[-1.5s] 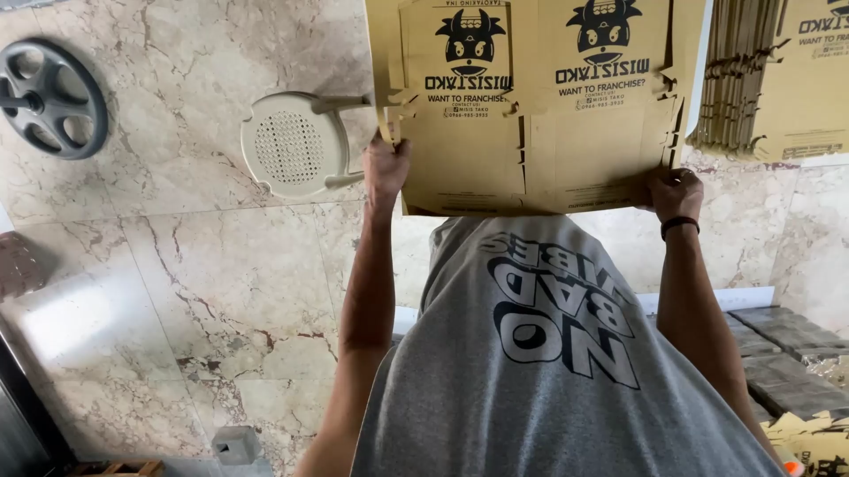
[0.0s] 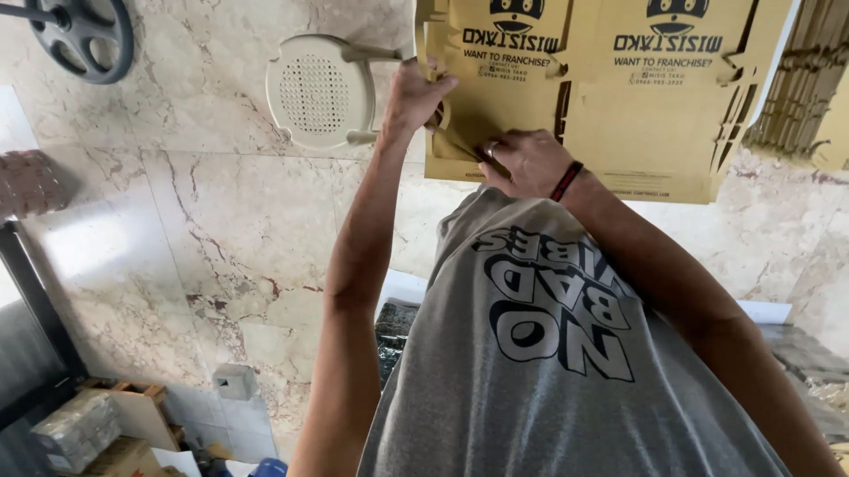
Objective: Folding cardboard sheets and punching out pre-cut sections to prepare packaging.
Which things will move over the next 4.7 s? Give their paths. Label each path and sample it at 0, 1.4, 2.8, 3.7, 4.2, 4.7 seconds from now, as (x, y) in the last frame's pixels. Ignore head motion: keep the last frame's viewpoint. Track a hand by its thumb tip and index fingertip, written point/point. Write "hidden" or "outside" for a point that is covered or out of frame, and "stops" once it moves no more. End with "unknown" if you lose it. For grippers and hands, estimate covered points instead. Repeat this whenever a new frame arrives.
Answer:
left hand: (454, 80)/(442, 66) (432, 143)/(436, 133) (428, 149)/(424, 143) (411, 132)/(414, 135) (413, 144)/(412, 142) (425, 145)/(420, 130)
right hand: (480, 165)/(488, 152) (451, 169)/(463, 143) (472, 151)/(472, 154) (461, 152)/(467, 152) (486, 120)/(485, 122) (553, 48)/(549, 57)

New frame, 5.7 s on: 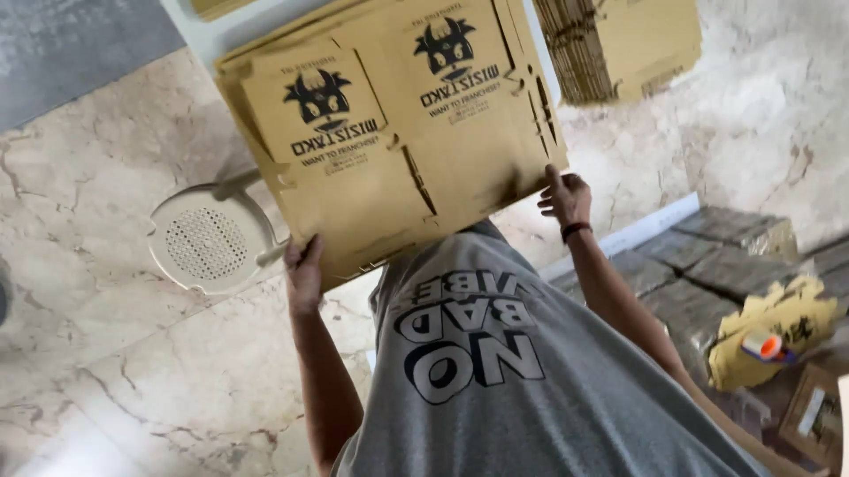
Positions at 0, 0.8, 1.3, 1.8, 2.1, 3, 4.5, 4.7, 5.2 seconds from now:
bunch of printed die-cut cardboard sheets: (391, 133) (407, 136) (400, 109) (402, 119) (402, 118) (406, 114) (407, 117) (414, 116) (424, 113)
left hand: (325, 227)/(311, 221) (310, 254)/(292, 236) (322, 219)/(292, 201) (324, 220)/(296, 203) (320, 220)/(297, 203) (327, 216)/(275, 204) (345, 62)/(332, 12) (439, 60)/(419, 1) (417, 38)/(403, 1)
right hand: (546, 164)/(549, 182) (567, 169)/(572, 154) (562, 148)/(566, 137) (549, 157)/(561, 146) (556, 156)/(563, 147) (561, 145)/(568, 141) (550, 166)/(549, 162) (551, 168)/(552, 163) (558, 165)/(551, 165)

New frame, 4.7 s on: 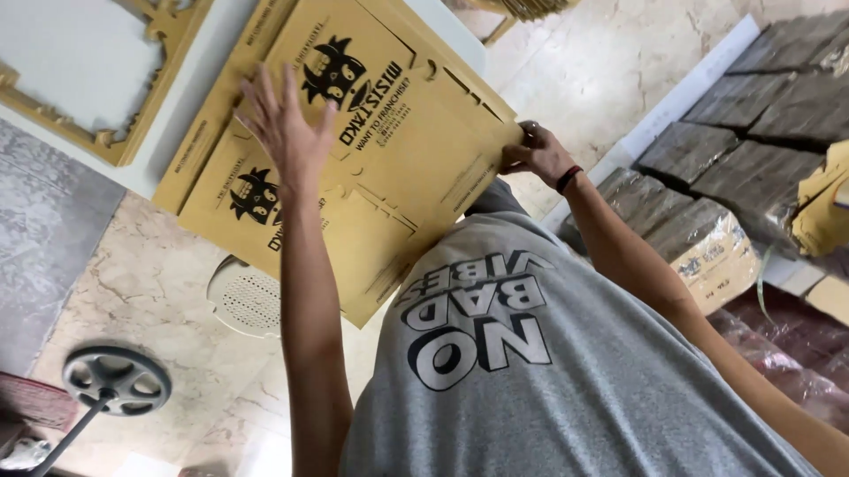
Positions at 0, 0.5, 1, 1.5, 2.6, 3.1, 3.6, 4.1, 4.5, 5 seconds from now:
left hand: (336, 100)/(283, 59) (306, 86)/(273, 58) (493, 126)/(422, 74) (472, 131)/(452, 70) (480, 124)/(494, 120) (474, 125)/(510, 87) (483, 149)/(440, 89) (495, 140)/(455, 88) (458, 162)/(461, 101) (462, 152)/(450, 113)
right hand: (504, 147)/(508, 135) (510, 142)/(505, 140) (507, 145)/(508, 141) (505, 146)/(508, 133) (501, 138)/(507, 130) (508, 137)/(508, 133) (498, 139)/(508, 147) (503, 142)/(515, 136) (506, 156)/(528, 153) (505, 123)/(509, 138)

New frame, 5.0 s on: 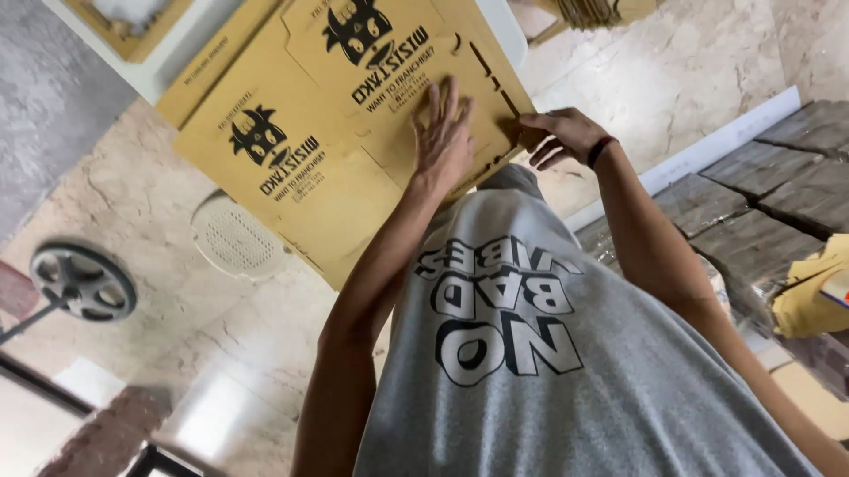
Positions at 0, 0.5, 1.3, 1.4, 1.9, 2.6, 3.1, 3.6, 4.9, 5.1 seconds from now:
bunch of printed die-cut cardboard sheets: (348, 126) (351, 138) (357, 143) (357, 144) (357, 150) (358, 149) (355, 136) (358, 134) (391, 125) (387, 129)
left hand: (472, 140)/(470, 96) (403, 172)/(464, 154) (403, 165)/(467, 149) (419, 180)/(462, 145) (428, 192)/(456, 139) (403, 165)/(460, 138) (446, 187)/(463, 117) (484, 194)/(476, 164) (498, 147)/(481, 155) (495, 145)/(477, 153)
right hand: (520, 120)/(521, 137) (437, 191)/(440, 214) (449, 192)/(445, 215) (422, 222)/(423, 225) (421, 203)/(425, 225) (430, 196)/(435, 220) (422, 204)/(427, 201) (437, 207)/(435, 201) (506, 138)/(502, 131) (486, 136)/(487, 139)

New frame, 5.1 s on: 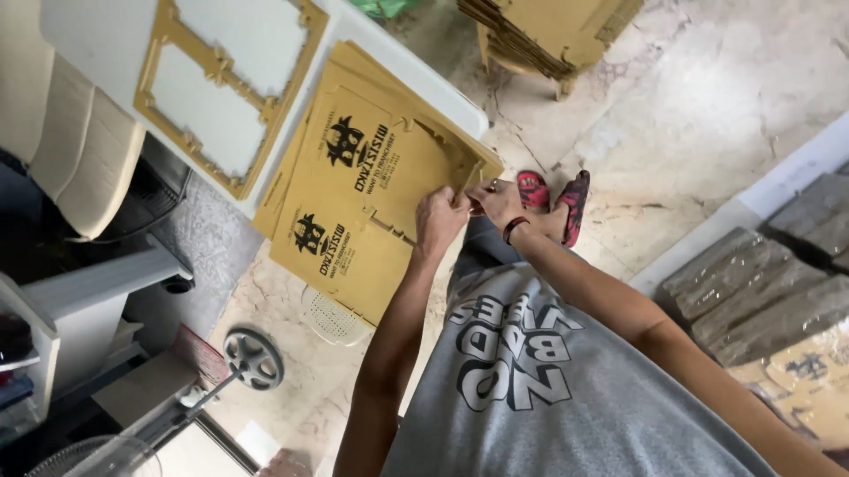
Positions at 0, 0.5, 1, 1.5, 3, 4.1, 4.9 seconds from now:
bunch of printed die-cut cardboard sheets: (374, 201) (368, 203) (361, 214) (355, 215) (307, 242) (296, 227) (360, 207)
bunch of printed cardboard box blanks: hidden (383, 157) (365, 171) (402, 150) (439, 143) (456, 159) (580, 35)
left hand: (462, 196)/(452, 205) (453, 206)/(445, 208) (420, 224)/(395, 240) (394, 225)/(401, 216) (388, 229)/(400, 228) (397, 216)/(406, 199) (472, 192)/(468, 158)
right hand: (466, 189)/(470, 191) (463, 185)/(462, 188) (450, 178)/(460, 182) (473, 155)/(487, 153) (522, 133)/(531, 124) (515, 136)/(521, 118) outside

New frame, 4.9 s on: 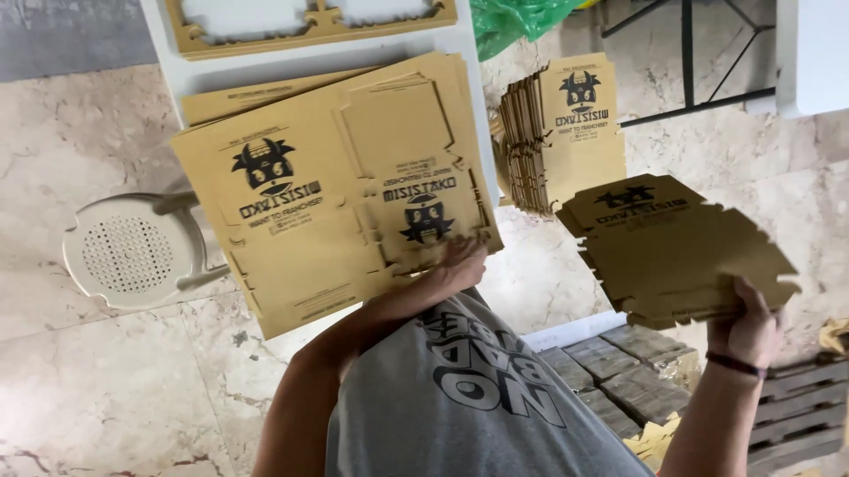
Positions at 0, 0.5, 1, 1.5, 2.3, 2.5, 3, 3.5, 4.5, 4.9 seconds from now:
bunch of printed die-cut cardboard sheets: (345, 196) (344, 184) (344, 184) (344, 184) (344, 184) (344, 184) (344, 184) (355, 204) (355, 220) (353, 226)
bunch of printed cardboard box blanks: (674, 249) (667, 121) (590, 131) (585, 130) (575, 137) (569, 140) (579, 149) (579, 149) hidden hidden
left hand: (474, 263)/(484, 234) (591, 132)/(562, 129) (558, 91)/(544, 50) (545, 86)/(546, 57) (541, 91)/(542, 67) (545, 87)/(530, 65) (366, 257)/(329, 237) (244, 340)/(230, 317) (342, 283)/(323, 239) (377, 299)/(344, 240)
right hand: (739, 277)/(760, 264) (697, 186)/(699, 184) (609, 188)/(611, 197) (610, 188)/(636, 193) (615, 184)/(615, 175) (614, 178)/(610, 177) (516, 228)/(533, 214) (482, 248)/(490, 244) (398, 295)/(382, 310) (375, 317)/(371, 322)

